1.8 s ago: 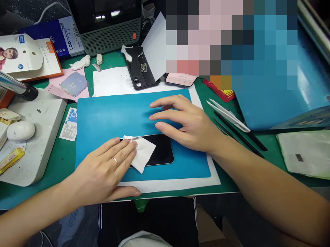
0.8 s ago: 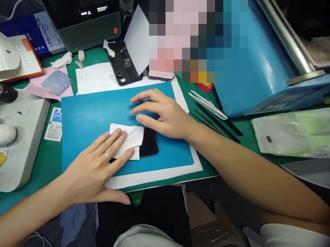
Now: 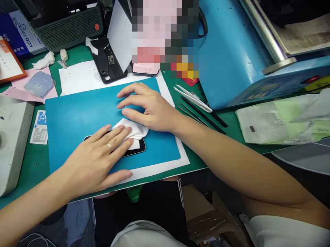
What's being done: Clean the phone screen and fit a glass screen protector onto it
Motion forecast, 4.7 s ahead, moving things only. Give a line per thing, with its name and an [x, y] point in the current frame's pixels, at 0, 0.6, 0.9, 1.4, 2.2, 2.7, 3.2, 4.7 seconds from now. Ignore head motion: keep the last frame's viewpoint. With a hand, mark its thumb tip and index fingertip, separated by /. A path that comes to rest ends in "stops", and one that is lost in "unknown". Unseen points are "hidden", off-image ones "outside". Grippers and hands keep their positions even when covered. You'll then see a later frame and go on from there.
white cleaning wipe: [131, 133] [137, 137] [130, 136] [128, 137] [121, 140] [127, 138] [117, 136] [110, 142]
left hand: [131, 175]/[133, 142] [126, 164]/[141, 147] [120, 163]/[140, 147] [121, 164]/[140, 148] [121, 165]/[135, 146] [127, 163]/[140, 144] [117, 161]/[127, 141] [114, 172]/[124, 148]

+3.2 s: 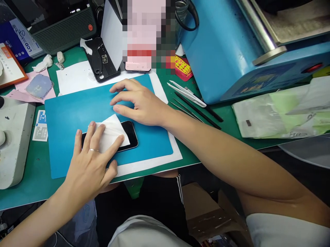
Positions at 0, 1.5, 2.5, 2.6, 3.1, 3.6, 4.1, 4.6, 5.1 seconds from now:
white cleaning wipe: [112, 133] [105, 139] [117, 137] [120, 136] [90, 143] [99, 132] [106, 133] [105, 137] [107, 140]
left hand: [112, 156]/[121, 138] [110, 167]/[118, 145] [121, 164]/[133, 144] [123, 163]/[135, 143] [90, 171]/[102, 148] [93, 144]/[105, 142] [83, 135]/[85, 139] [84, 131]/[87, 135] [74, 121]/[78, 124]
right hand: [115, 108]/[111, 109] [115, 108]/[111, 110] [114, 107]/[110, 108] [114, 107]/[110, 108] [115, 109]/[111, 109] [109, 144]/[100, 142] [108, 150]/[107, 152] [108, 154]/[105, 156] [108, 161]/[104, 155]

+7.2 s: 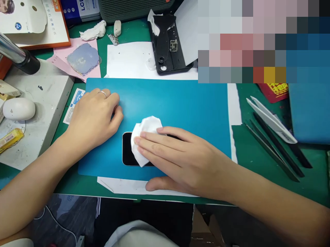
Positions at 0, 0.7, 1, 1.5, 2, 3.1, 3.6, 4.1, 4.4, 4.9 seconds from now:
white cleaning wipe: [146, 139] [186, 145] [194, 144] [191, 145] [195, 126] [164, 134] [171, 137] [159, 131] [157, 130] [142, 136]
right hand: [141, 187]/[138, 150] [183, 143]/[186, 151] [181, 130]/[183, 135] [179, 129]/[183, 134] [195, 116]/[195, 125] [162, 147]/[156, 149] [166, 159]/[158, 152] [158, 149]/[149, 144] [160, 147]/[151, 144] [145, 180]/[132, 150]

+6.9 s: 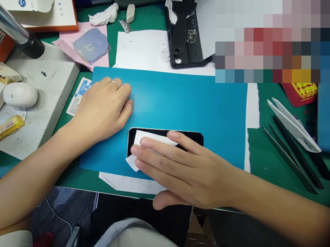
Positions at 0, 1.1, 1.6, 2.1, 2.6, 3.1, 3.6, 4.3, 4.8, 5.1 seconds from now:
white cleaning wipe: [148, 147] [143, 150] [175, 144] [210, 155] [193, 158] [195, 147] [192, 135] [185, 138] [178, 143] [165, 140]
left hand: [128, 100]/[126, 106] [127, 100]/[120, 107] [126, 98]/[118, 108] [128, 96]/[114, 104] [151, 130]/[152, 122] [141, 118]/[144, 111] [135, 100]/[142, 98] [140, 107]/[144, 103] [142, 115]/[140, 112] [138, 108]/[137, 110]
right hand: [147, 206]/[131, 164] [154, 208]/[133, 162] [181, 175]/[170, 160] [203, 144]/[197, 147] [179, 187]/[184, 156] [168, 168]/[182, 137] [170, 154]/[178, 130] [162, 157]/[174, 132] [142, 160]/[168, 131] [125, 161]/[151, 129]

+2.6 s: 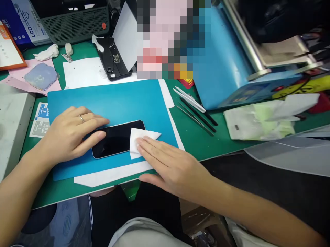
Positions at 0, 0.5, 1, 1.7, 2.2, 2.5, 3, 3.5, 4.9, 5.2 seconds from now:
white cleaning wipe: [142, 142] [139, 134] [136, 126] [133, 130] [129, 134] [120, 136] [99, 141] [100, 150] [137, 150] [128, 147]
left hand: [103, 131]/[108, 125] [94, 125]/[101, 119] [88, 113]/[96, 110] [93, 117]/[100, 113] [94, 122]/[98, 121] [93, 118]/[97, 119] [93, 116]/[97, 117] [93, 116]/[96, 118] [98, 124]/[101, 122] [98, 124]/[101, 121]
right hand: [139, 167]/[136, 143] [127, 155]/[132, 129] [127, 145]/[129, 126] [122, 149]/[127, 128] [109, 157]/[122, 129] [96, 163]/[110, 130] [79, 180]/[91, 140] [81, 194]/[90, 153] [126, 179]/[135, 143] [98, 189]/[120, 144]

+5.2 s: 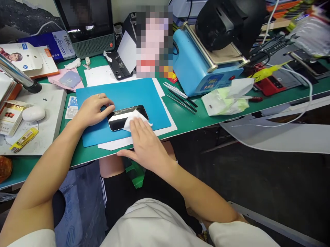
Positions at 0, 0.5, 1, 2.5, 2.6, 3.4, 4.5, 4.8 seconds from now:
white cleaning wipe: [136, 122] [134, 121] [146, 121] [133, 122] [142, 119] [132, 108] [134, 111] hidden
left hand: [114, 107]/[114, 108] [113, 106]/[113, 107] [112, 105]/[113, 107] [112, 105]/[114, 108] [112, 105]/[114, 108] [105, 111]/[105, 114] [110, 100]/[106, 111] [105, 101]/[102, 112]
right hand: [116, 154]/[130, 121] [122, 146]/[126, 122] [138, 143]/[139, 122] [130, 141]/[126, 124] [138, 135]/[135, 118] [136, 112]/[134, 115] [140, 114]/[137, 120] unknown

